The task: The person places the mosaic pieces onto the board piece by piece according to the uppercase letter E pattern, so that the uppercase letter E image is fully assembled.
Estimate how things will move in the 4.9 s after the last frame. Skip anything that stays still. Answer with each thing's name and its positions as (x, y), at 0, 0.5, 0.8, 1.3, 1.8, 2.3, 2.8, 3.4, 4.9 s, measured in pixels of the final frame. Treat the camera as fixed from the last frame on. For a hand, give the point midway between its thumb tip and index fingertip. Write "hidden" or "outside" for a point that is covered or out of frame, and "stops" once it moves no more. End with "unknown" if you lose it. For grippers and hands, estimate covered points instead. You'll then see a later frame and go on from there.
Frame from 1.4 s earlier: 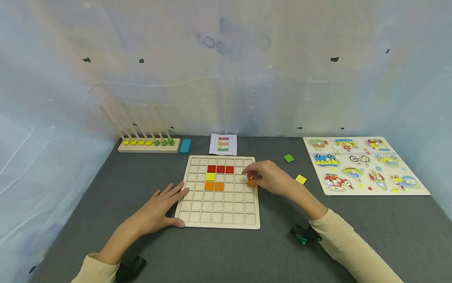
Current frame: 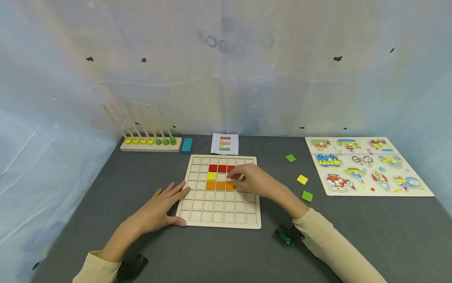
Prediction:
yellow square tile: (302, 180) (302, 180) (302, 180) (301, 179) (294, 178) (272, 176) (253, 180) (226, 185) (209, 194)
right hand: (228, 183) (270, 174) (294, 173) (297, 178) (288, 173) (266, 172) (245, 176) (217, 181) (212, 184)

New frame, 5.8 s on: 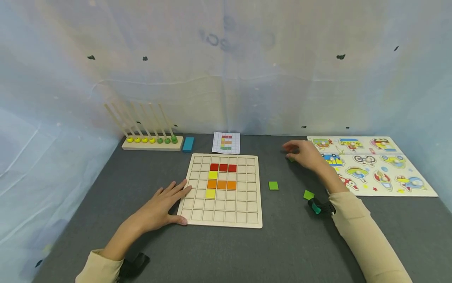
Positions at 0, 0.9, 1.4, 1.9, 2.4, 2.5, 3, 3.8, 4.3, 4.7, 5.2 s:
green square tile: (291, 159) (287, 166) (273, 168) (255, 175) (231, 191) (226, 194) (209, 204) stops
right hand: (283, 152) (283, 160) (268, 164) (249, 172) (223, 187) (218, 191) (199, 200) (198, 201) (201, 202) (234, 187) (264, 184)

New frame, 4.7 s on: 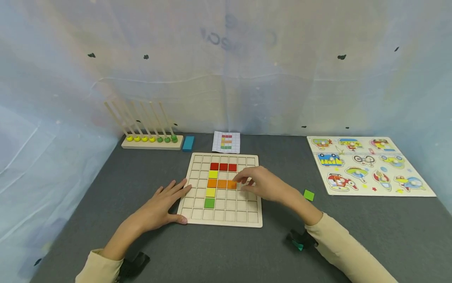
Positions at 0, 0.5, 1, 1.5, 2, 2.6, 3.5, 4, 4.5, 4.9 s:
green square tile: (273, 185) (273, 185) (274, 190) (258, 188) (233, 194) (220, 204) stops
green square tile: (309, 195) (309, 195) (309, 195) (309, 195) (309, 195) (309, 195) (308, 195) (308, 194) (304, 197) (284, 200)
right hand: (234, 187) (265, 183) (266, 185) (249, 184) (224, 190) (211, 201) (272, 186) (304, 193) (298, 194) (278, 195)

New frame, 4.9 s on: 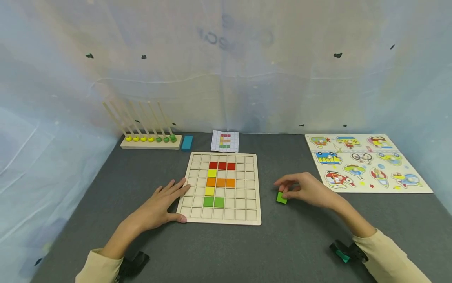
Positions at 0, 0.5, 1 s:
green square tile: (282, 198) (255, 197) (236, 199)
right hand: (276, 193) (247, 192) (229, 195)

